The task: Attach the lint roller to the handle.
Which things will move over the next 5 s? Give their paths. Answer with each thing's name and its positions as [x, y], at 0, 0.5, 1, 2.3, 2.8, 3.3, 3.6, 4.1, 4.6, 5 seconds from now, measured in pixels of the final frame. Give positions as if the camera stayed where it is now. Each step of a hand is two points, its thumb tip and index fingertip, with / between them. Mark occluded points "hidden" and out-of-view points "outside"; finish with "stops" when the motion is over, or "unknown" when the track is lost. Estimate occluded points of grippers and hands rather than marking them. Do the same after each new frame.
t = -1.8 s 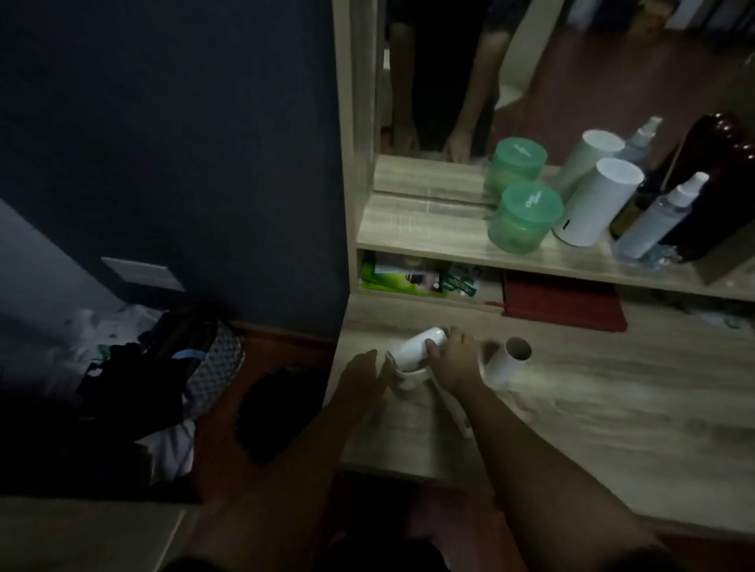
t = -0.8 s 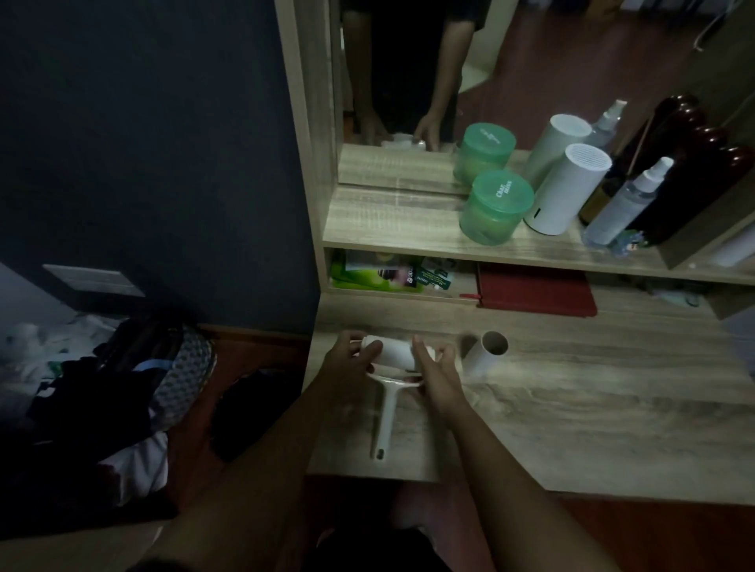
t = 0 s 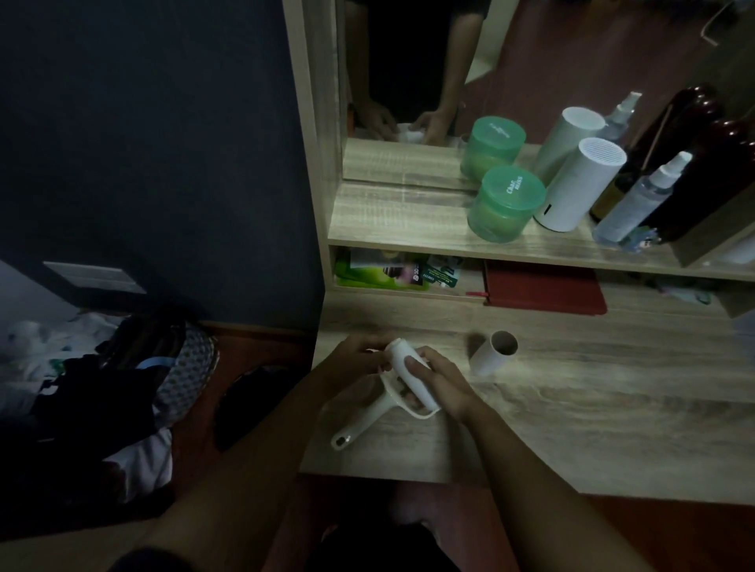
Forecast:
white lint roll (used): [410, 369] [403, 357] [396, 356] [403, 354] [403, 355] [406, 355] [407, 354] [410, 356] stops
white lint roller handle: [380, 407] [369, 397] [366, 396] [384, 382] stops
left hand: [393, 356]/[403, 346] [391, 335]/[396, 343] [379, 332]/[388, 343] [380, 333]/[390, 324] [380, 326]/[388, 328] [379, 326]/[387, 331] [379, 323]/[390, 330] [386, 324]/[395, 331] [399, 322]/[408, 336] [400, 317]/[409, 329]
right hand: [403, 359]/[403, 362] [389, 345]/[385, 340] [386, 349]/[387, 328] [401, 334]/[400, 324] [403, 337]/[401, 325] [404, 336]/[403, 324] [408, 336]/[407, 324] [413, 337]/[412, 326] [412, 339]/[410, 329] [414, 336]/[414, 324]

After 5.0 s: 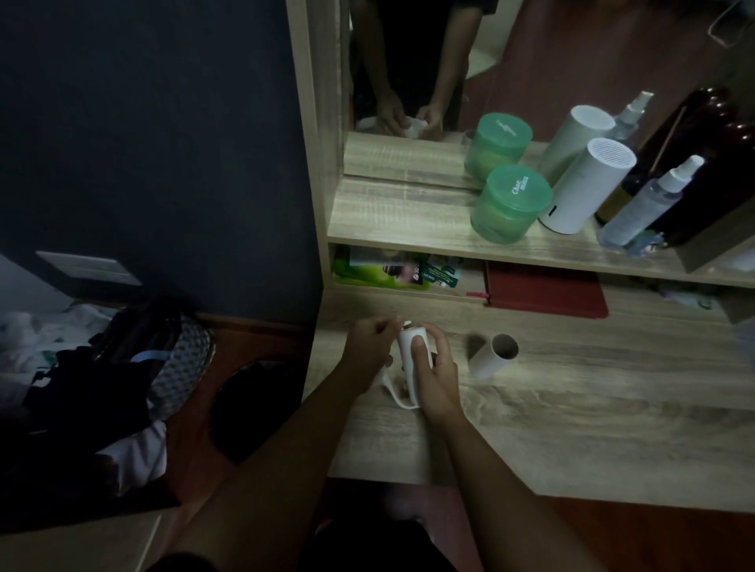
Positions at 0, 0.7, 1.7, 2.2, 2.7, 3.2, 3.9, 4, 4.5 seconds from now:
white lint roll (used): [413, 359] [411, 364] [434, 374] [443, 365] [441, 365] [453, 384] [497, 408] [504, 413] [508, 415]
white lint roller handle: [386, 382] [383, 389] [373, 386] [377, 380] [367, 385] stops
round white end cap: hidden hidden hidden hidden hidden hidden [441, 370] [455, 395] [457, 405]
left hand: [400, 318]/[408, 330] [397, 323]/[407, 332] [378, 330]/[385, 340] [377, 327]/[374, 341] [428, 339]/[423, 345] [433, 357]/[431, 359] [461, 389]/[449, 368] [463, 410]/[453, 384] [465, 410]/[454, 378]
right hand: [413, 338]/[414, 326] [409, 344]/[408, 332] [436, 348]/[436, 337] [432, 358]/[441, 333] [430, 368]/[441, 334] [440, 388]/[442, 355] [492, 404]/[488, 384] [499, 406]/[494, 390] [504, 400]/[499, 390]

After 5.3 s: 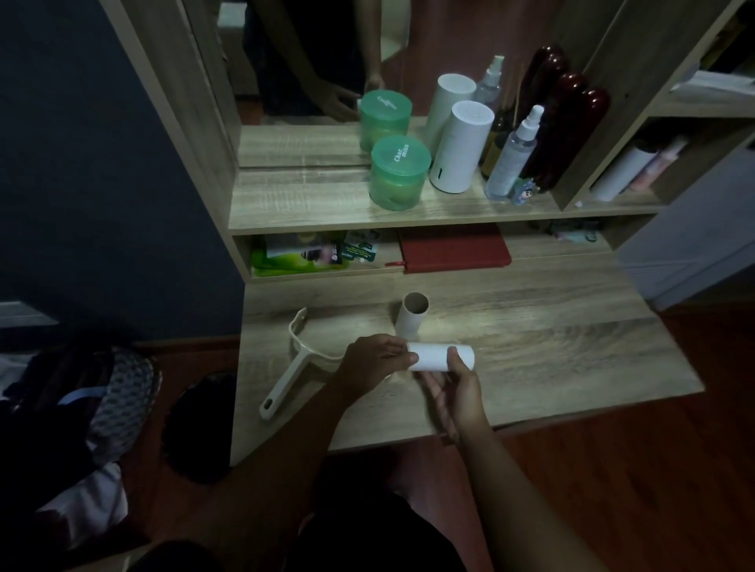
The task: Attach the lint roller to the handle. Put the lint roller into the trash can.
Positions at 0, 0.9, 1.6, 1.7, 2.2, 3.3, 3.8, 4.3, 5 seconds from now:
white lint roll (used): [440, 357] [452, 353] [468, 353] [466, 352] [425, 348] [108, 443] [193, 431] [219, 436] [223, 440]
round white end cap: hidden [416, 346] [415, 365] [415, 366] hidden hidden hidden hidden [411, 365]
left hand: [415, 361]/[409, 346] [422, 351]/[413, 338] [415, 372]/[412, 349] [418, 377]/[410, 349] [387, 336]/[388, 334] [48, 466]/[54, 458] [172, 435]/[162, 433] [201, 431]/[187, 424] outside/[31, 432]
right hand: [449, 350]/[436, 347] [464, 344]/[447, 344] [483, 346]/[472, 343] [481, 345]/[470, 342] [428, 343]/[424, 338] [125, 431]/[143, 418] [211, 449]/[230, 435] [225, 453]/[243, 447] [59, 418]/[89, 375]

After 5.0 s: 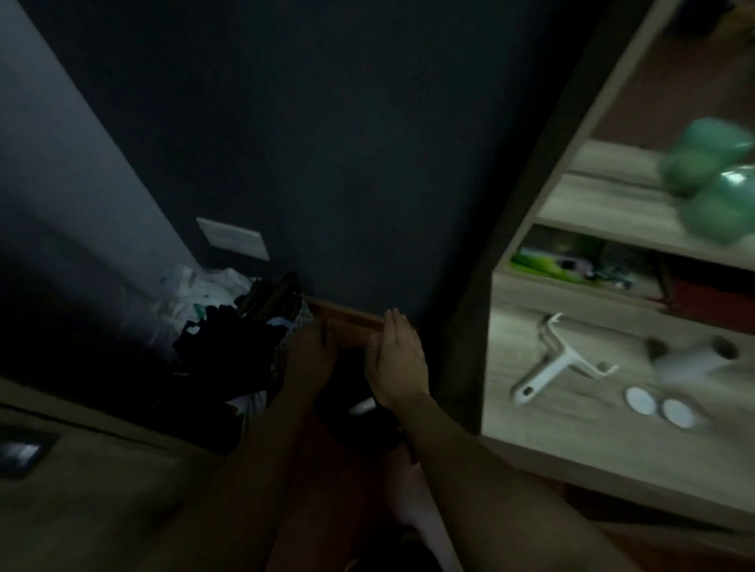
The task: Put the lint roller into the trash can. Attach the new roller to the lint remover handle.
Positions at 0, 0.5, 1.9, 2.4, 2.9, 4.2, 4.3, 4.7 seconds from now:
white lint roll (new): [696, 360] [696, 360] [726, 352] [699, 342] [679, 336] [635, 332] stops
round white end cap: [641, 401] [641, 401] [667, 373] [671, 326] hidden hidden hidden hidden
round white end cap: [677, 413] [677, 413] [677, 413] [677, 413] [677, 413] [712, 350] [706, 348] [694, 348]
left hand: [333, 316]/[332, 335] [529, 321]/[519, 304] [689, 385]/[673, 375] [685, 327]/[674, 321] [663, 309]/[662, 320] [632, 319]/[615, 315] [631, 321]/[619, 317] [629, 322]/[609, 317]
right hand: [377, 331]/[395, 304] [645, 368]/[659, 341] outside [748, 347]/[749, 335] [718, 346]/[720, 337] [719, 359]/[718, 344] [716, 355]/[717, 340] [695, 354]/[695, 337]

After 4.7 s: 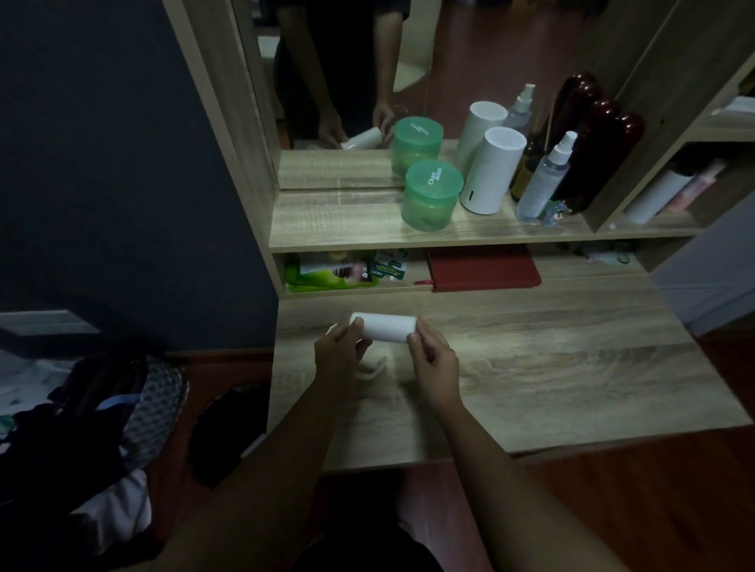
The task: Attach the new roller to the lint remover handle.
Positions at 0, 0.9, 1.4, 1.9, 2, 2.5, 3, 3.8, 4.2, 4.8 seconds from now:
white lint roller handle: [367, 376] [367, 376] [367, 376] [323, 390] [331, 386] [370, 376] [363, 380] [359, 376] stops
white lint roll (new): [385, 328] [355, 333] [343, 337] [332, 325] [329, 321] [322, 312] [328, 337] stops
left hand: [360, 326]/[355, 322] [354, 359]/[343, 306] [353, 346]/[340, 303] [345, 333]/[327, 290] [342, 329]/[322, 287] [337, 323]/[317, 281] [335, 339]/[329, 302] [344, 342]/[325, 299] [346, 341]/[326, 302] [337, 324]/[320, 301]
right hand: [410, 339]/[416, 321] [366, 318]/[363, 305] [357, 317]/[356, 303] [373, 363]/[385, 374] [379, 358]/[386, 368] [367, 320]/[360, 321] [370, 323]/[359, 315] [366, 312]/[362, 304] [363, 312]/[356, 307] [359, 314]/[358, 307]

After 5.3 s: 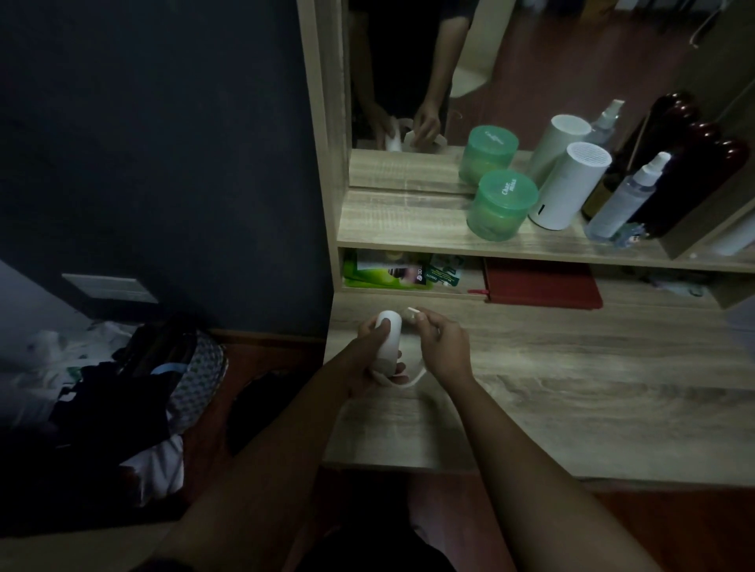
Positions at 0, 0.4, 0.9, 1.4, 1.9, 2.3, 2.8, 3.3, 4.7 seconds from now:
white lint roller handle: [416, 377] [418, 377] [417, 374] [417, 373] [421, 373] [425, 371] [417, 369] [403, 353] [395, 344]
white lint roll (new): [387, 341] [395, 339] [393, 335] [397, 332] [401, 337] [401, 343] [393, 342] [378, 325] [368, 309]
left hand: [393, 322]/[384, 317] [405, 324]/[394, 310] [402, 324]/[393, 305] [415, 337]/[395, 302] [420, 347]/[401, 305] [420, 355]/[404, 310] [409, 354]/[399, 305] [400, 326]/[384, 283] [320, 296]/[340, 312]
right hand: [420, 314]/[411, 308] [422, 311]/[412, 305] [427, 309]/[419, 302] [430, 312]/[421, 307] [430, 314]/[423, 308] [429, 320]/[420, 312] [419, 321]/[406, 315] [412, 317]/[402, 304] [390, 343]/[390, 337]

